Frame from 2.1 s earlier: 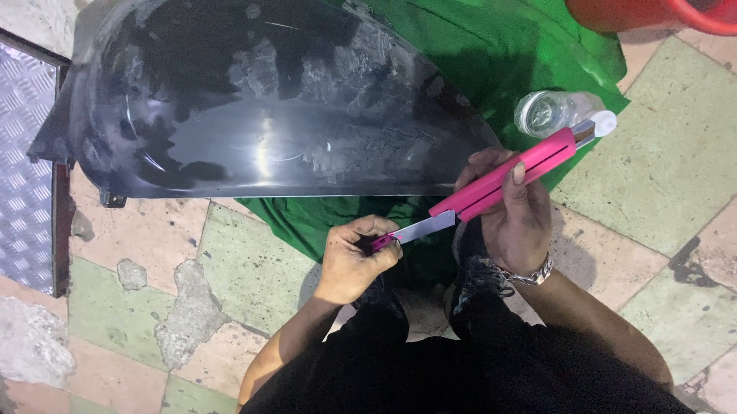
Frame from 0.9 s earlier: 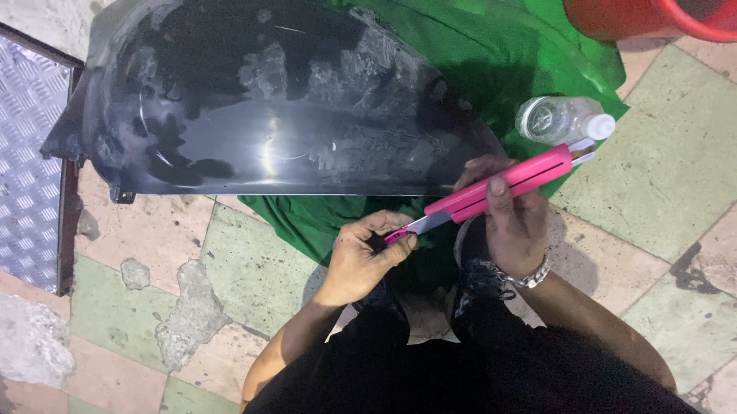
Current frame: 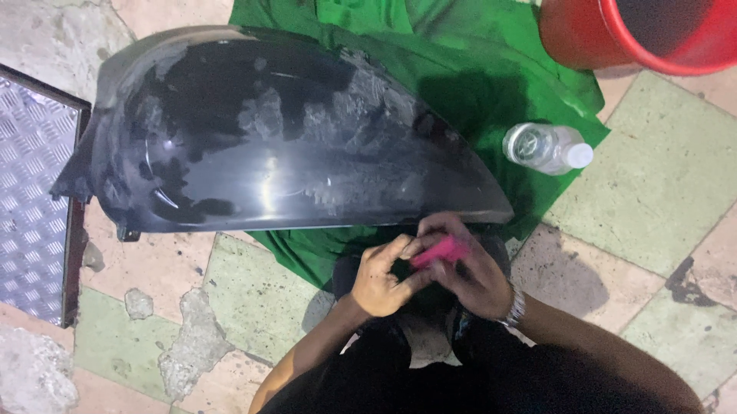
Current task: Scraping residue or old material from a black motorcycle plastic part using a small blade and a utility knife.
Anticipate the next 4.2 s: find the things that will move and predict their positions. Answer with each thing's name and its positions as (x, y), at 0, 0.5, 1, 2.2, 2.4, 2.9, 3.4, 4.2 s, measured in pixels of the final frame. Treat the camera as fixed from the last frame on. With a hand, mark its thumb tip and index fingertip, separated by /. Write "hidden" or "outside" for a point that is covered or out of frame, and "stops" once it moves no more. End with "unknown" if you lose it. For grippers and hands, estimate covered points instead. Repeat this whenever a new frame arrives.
pink utility knife: (440, 252) (426, 275) outside hidden hidden hidden hidden hidden
clear plastic water bottle: (546, 148) (534, 127) outside hidden hidden hidden hidden hidden
left hand: (433, 272)/(415, 259) (405, 281)/(402, 261) outside unknown
right hand: (436, 258)/(429, 251) (525, 171)/(596, 123) (678, 384)/(716, 214) unknown

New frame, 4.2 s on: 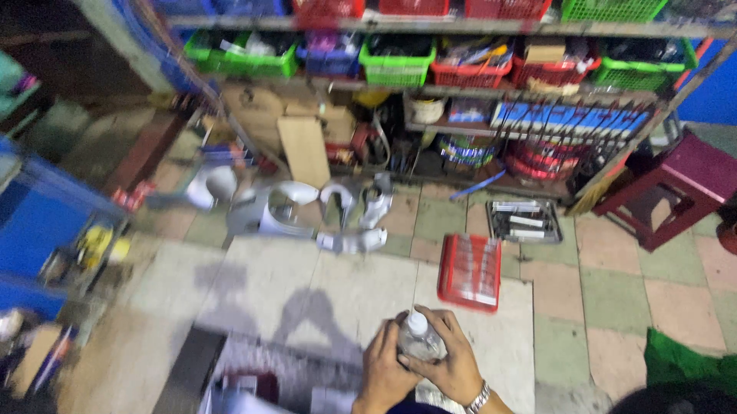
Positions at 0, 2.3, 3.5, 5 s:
right hand: (400, 363)/(416, 311) (522, 111)/(525, 117) outside outside

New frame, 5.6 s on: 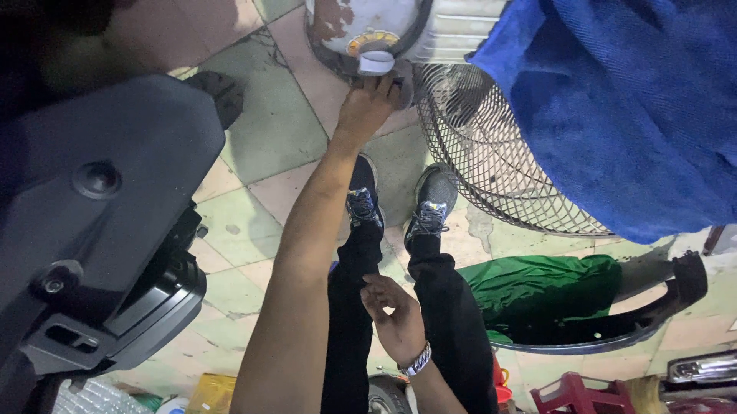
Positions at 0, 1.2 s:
small gray cylindrical piece: (400, 86) outside
left hand: (389, 95)/(392, 88) outside
right hand: (369, 302)/(363, 282) outside

